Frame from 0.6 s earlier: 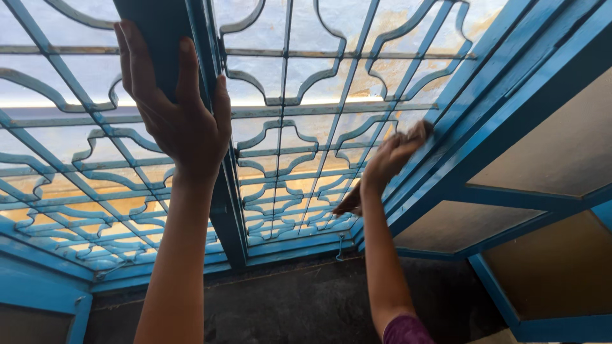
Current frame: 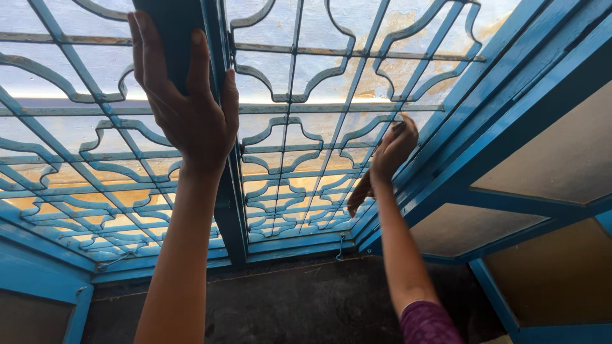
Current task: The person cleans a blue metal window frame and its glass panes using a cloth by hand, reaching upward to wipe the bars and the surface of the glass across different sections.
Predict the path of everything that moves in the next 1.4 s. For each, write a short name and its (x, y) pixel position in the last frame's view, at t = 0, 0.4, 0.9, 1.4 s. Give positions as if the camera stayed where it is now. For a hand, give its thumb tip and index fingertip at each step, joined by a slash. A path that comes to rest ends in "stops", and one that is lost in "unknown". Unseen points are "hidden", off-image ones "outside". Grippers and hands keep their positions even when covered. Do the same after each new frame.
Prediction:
brown cleaning cloth: (382, 158) (370, 146) (359, 165) (377, 154)
right hand: (392, 129)/(398, 119) (355, 151)/(374, 137) (350, 169)/(370, 156) (384, 130)/(387, 129)

